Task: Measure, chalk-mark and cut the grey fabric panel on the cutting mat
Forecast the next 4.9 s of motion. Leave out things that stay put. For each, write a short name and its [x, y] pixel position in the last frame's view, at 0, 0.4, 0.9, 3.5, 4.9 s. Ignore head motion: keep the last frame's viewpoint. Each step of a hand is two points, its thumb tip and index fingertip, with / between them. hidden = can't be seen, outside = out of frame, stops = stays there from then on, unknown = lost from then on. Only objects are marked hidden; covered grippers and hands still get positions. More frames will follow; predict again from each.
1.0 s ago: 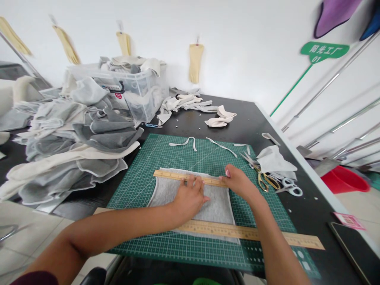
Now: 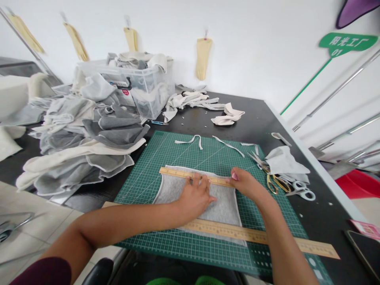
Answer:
pink tailor's chalk: [234, 176] [234, 175] [234, 175] [171, 171] [165, 165]
right hand: [229, 180]/[234, 180] [229, 180]/[235, 180] [229, 180]/[235, 180] [170, 173]/[170, 174] [166, 166]/[165, 168]

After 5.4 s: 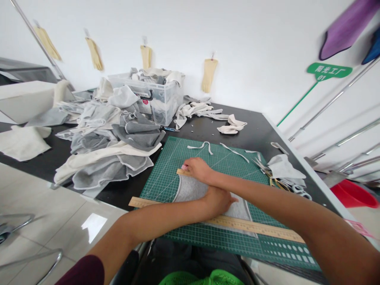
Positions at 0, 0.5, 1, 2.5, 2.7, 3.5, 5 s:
pink tailor's chalk: [184, 167] [197, 169] [210, 172] [238, 169] [239, 168] [242, 167] [243, 168]
left hand: [237, 198]/[226, 185] [237, 199]/[222, 187] [237, 201]/[222, 186] [240, 203]/[223, 188] [240, 202]/[223, 189] [240, 204]/[231, 191] [223, 176]/[221, 177]
right hand: [186, 168]/[186, 171] [199, 170]/[199, 174] [213, 173]/[213, 176] [238, 169]/[238, 173] unknown

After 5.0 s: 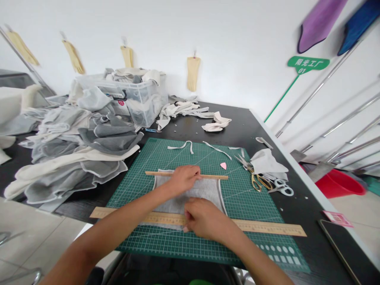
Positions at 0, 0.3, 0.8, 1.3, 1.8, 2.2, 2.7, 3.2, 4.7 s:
short wooden ruler: [186, 175] [173, 160] [171, 165] stops
long wooden ruler: [198, 222] [197, 221] [193, 211] [222, 190] [246, 173] [249, 177] [244, 179] stops
grey fabric panel: [187, 198] [187, 198] [187, 198] [187, 198] [184, 194] [181, 196] [178, 178] [174, 178] [174, 179]
left hand: [199, 176]/[198, 177] [186, 160]/[186, 161] [199, 173]/[197, 170] [188, 176]/[188, 166] [197, 177]/[198, 170] [189, 172]/[186, 173] [173, 156]/[174, 155] [197, 185]/[197, 179] [195, 187]/[203, 177]
right hand: [186, 230]/[189, 221] [183, 228]/[188, 218] [183, 215]/[186, 208] [200, 178]/[201, 179] [227, 160]/[229, 162] [233, 161]/[234, 162] [256, 174]/[253, 171] [251, 173]/[254, 173] unknown

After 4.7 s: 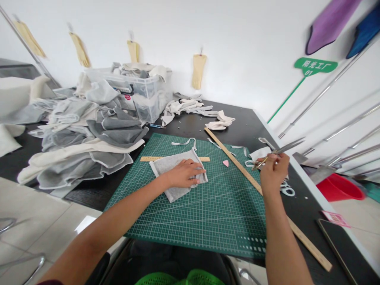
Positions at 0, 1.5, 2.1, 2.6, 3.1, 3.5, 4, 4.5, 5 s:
grey fabric panel: [178, 173] [177, 174] [173, 177] [174, 181] [175, 184] [175, 188] [175, 188] [164, 213] [160, 213]
gold-handled scissors: hidden [212, 159] [208, 162] [210, 230] [200, 262] [199, 260] [203, 258] outside outside
left hand: [199, 182]/[206, 173] [200, 188]/[208, 175] [197, 188]/[200, 181] [199, 202]/[209, 189] [196, 213]/[209, 196] [200, 205]/[209, 200] [198, 212]/[209, 201] [193, 245]/[204, 219] [192, 241]/[200, 220]

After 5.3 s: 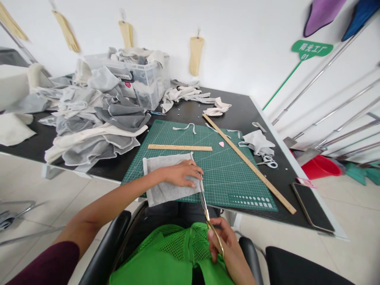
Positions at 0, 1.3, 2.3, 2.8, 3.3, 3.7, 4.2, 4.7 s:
gold-handled scissors: [207, 214] [205, 205] [207, 206] [206, 205] [206, 206] [207, 205] [207, 203] [205, 201]
right hand: [210, 227]/[208, 226] [207, 215]/[207, 216] [210, 217]/[208, 217] [207, 216]/[206, 217] [208, 216]/[206, 216] [208, 216]/[208, 217] [208, 213]/[208, 216] [205, 212]/[207, 216]

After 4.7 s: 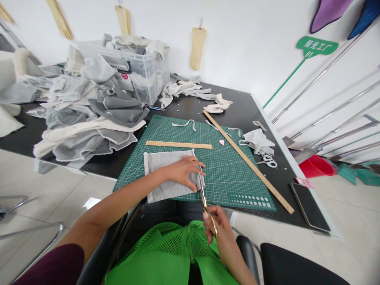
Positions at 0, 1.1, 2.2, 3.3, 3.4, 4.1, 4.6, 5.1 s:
left hand: [196, 193]/[205, 177] [196, 192]/[206, 177] [196, 192]/[205, 177] [196, 193]/[206, 176] [197, 188]/[207, 171] [195, 177]/[198, 171] [194, 183]/[203, 170] [193, 186]/[203, 169]
right hand: [205, 212]/[206, 215] [206, 213]/[205, 215] [206, 215]/[205, 217] [207, 220]/[206, 219] [207, 220]/[207, 219] [208, 217]/[208, 219] [207, 206]/[208, 213] [202, 202]/[204, 206]

